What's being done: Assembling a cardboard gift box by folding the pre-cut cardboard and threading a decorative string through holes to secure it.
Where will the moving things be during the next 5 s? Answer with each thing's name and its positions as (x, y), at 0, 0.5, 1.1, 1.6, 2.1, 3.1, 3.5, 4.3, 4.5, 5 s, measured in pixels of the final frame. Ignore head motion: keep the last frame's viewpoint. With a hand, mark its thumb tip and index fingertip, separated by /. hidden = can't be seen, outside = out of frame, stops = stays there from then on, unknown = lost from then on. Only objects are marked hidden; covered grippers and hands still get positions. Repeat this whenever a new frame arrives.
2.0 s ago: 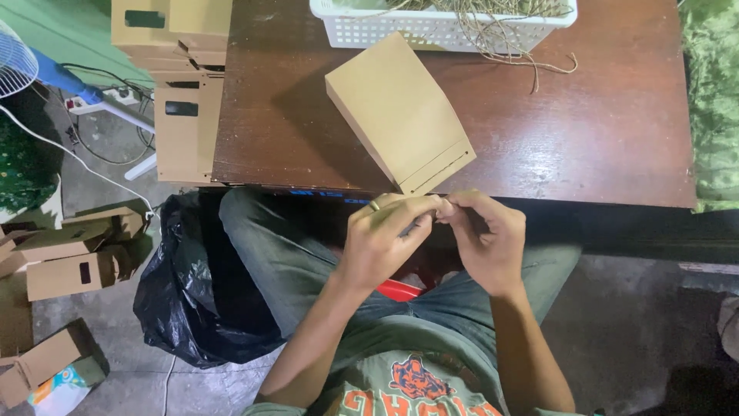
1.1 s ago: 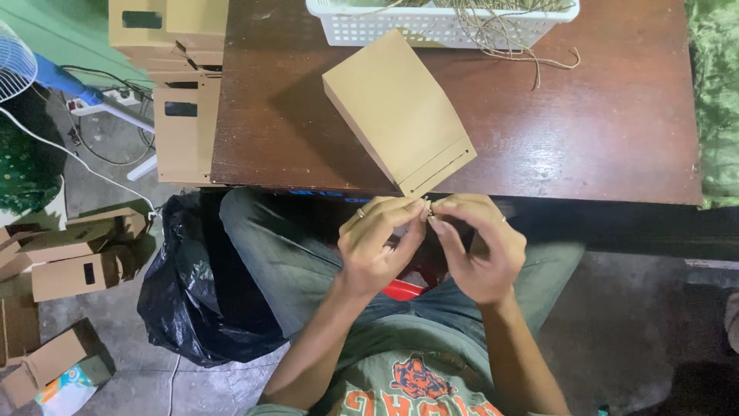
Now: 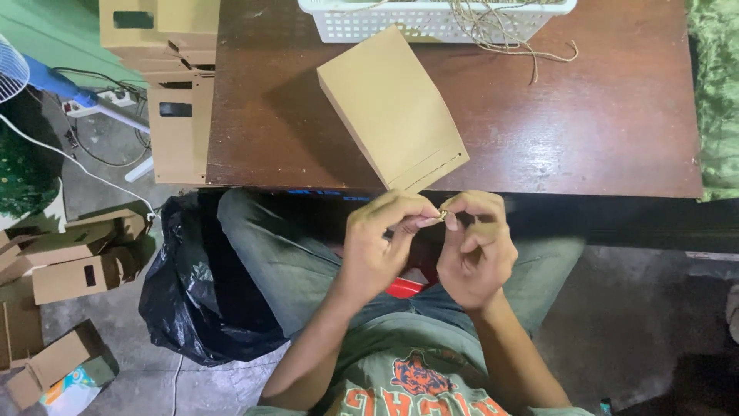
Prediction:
piece of twisted twine: (441, 215) (425, 204) (426, 207) (420, 207) (422, 212) (425, 208) stops
left hand: (431, 212)/(437, 217) (421, 206)/(425, 215) (419, 204)/(422, 209) (430, 214)/(424, 209) (412, 201)/(420, 210) (418, 202)/(424, 212) (423, 208)/(431, 214) (425, 200)/(422, 216) (422, 199)/(418, 217) (416, 196)/(414, 213)
right hand: (461, 210)/(462, 251) (433, 209)/(428, 207) (439, 203)/(433, 211) (442, 207)/(433, 207) (439, 213)/(427, 217) (429, 206)/(432, 210) (438, 205)/(439, 216) (448, 201)/(436, 218) (451, 202)/(439, 219) (456, 211)/(442, 218)

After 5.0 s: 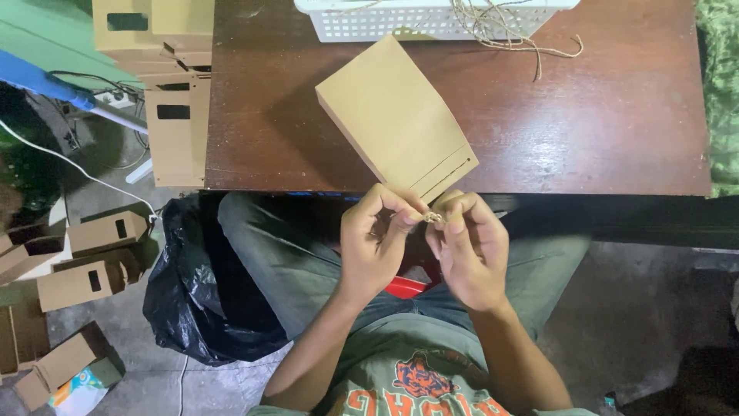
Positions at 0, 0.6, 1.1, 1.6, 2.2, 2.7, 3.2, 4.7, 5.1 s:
piece of twisted twine: (431, 216) (430, 211) (428, 224) (445, 225) (450, 236) (441, 232) (383, 214) (403, 208) (412, 212)
left hand: (416, 203)/(414, 220) (439, 219)/(433, 228) (422, 213)/(421, 225) (433, 220)/(430, 226) (440, 226)/(433, 231) (441, 226)/(440, 234) (373, 190)/(383, 211) (424, 207)/(438, 224) (427, 207)/(433, 219)
right hand: (457, 216)/(442, 223) (445, 214)/(438, 247) (444, 225)/(439, 252) (482, 219)/(432, 226) (444, 243)/(441, 233) (446, 239)/(447, 253) (470, 249)/(482, 275) (444, 227)/(440, 244) (429, 238)/(439, 237)

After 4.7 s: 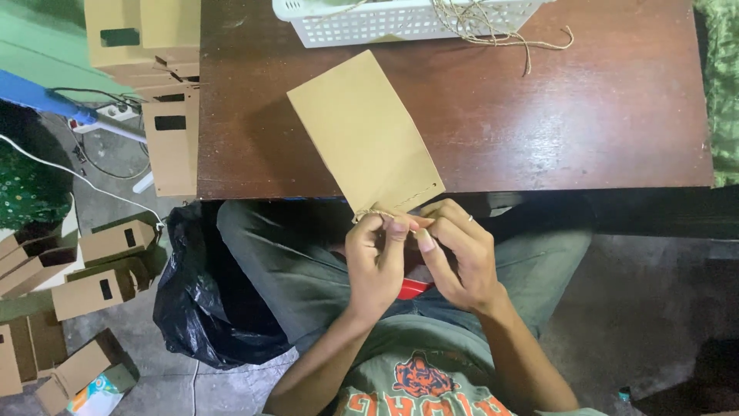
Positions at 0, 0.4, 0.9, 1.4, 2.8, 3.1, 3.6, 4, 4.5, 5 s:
folded brown cardboard gift box: (366, 135) (366, 135) (366, 135) (367, 142) (392, 195) (386, 202) (408, 204) (404, 199) (404, 196) (419, 196)
piece of twisted twine: (383, 215) (393, 219) (387, 214) (415, 196) (422, 236) (421, 229) (440, 200) (435, 185) (433, 173) (447, 171)
left hand: (404, 213)/(420, 230) (407, 213)/(415, 225) (404, 210)/(417, 227) (410, 256)/(387, 206) (368, 257)/(359, 247) (354, 245)/(347, 233) (372, 217)/(367, 211) (371, 203)/(366, 198) (361, 184)/(358, 183) (389, 197)/(364, 179)
right hand: (423, 234)/(422, 250) (410, 245)/(422, 242) (419, 234)/(417, 240) (467, 177)/(458, 197) (510, 201)/(481, 234) (520, 220)/(487, 242) (446, 238)/(476, 228) (453, 196)/(459, 210) (470, 186)/(469, 204) (477, 183)/(520, 173)

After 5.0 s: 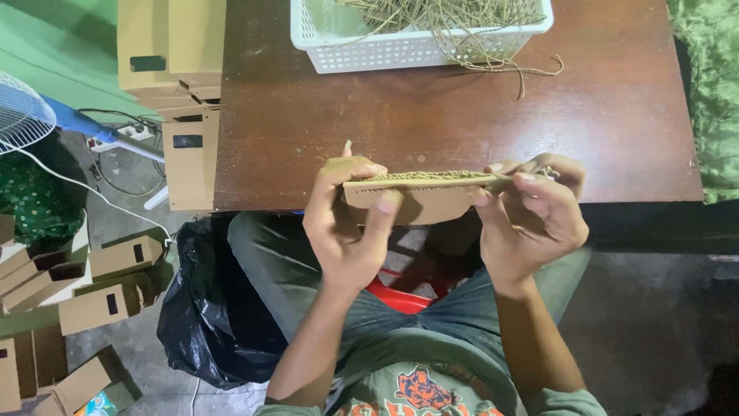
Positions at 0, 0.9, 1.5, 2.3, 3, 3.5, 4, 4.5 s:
folded brown cardboard gift box: (423, 198) (432, 159) (449, 170) (442, 176) (447, 168) (451, 169) (452, 170) (457, 169)
piece of twisted twine: (448, 176) (470, 130) (492, 144) (468, 154) (462, 148) (464, 151) stops
left hand: (397, 195)/(375, 180) (429, 139)/(402, 150) (442, 142)/(415, 156) (450, 161)/(419, 161) (447, 167)/(440, 174) (450, 182)/(437, 183) (452, 181)/(438, 180) (443, 170)/(438, 172)
right hand: (475, 186)/(513, 178) (509, 134)/(530, 128) (516, 156)/(528, 172) (476, 155)/(484, 169) (472, 142)/(475, 164) (478, 158)/(473, 167) (473, 165)/(489, 167) (489, 170)/(499, 169)

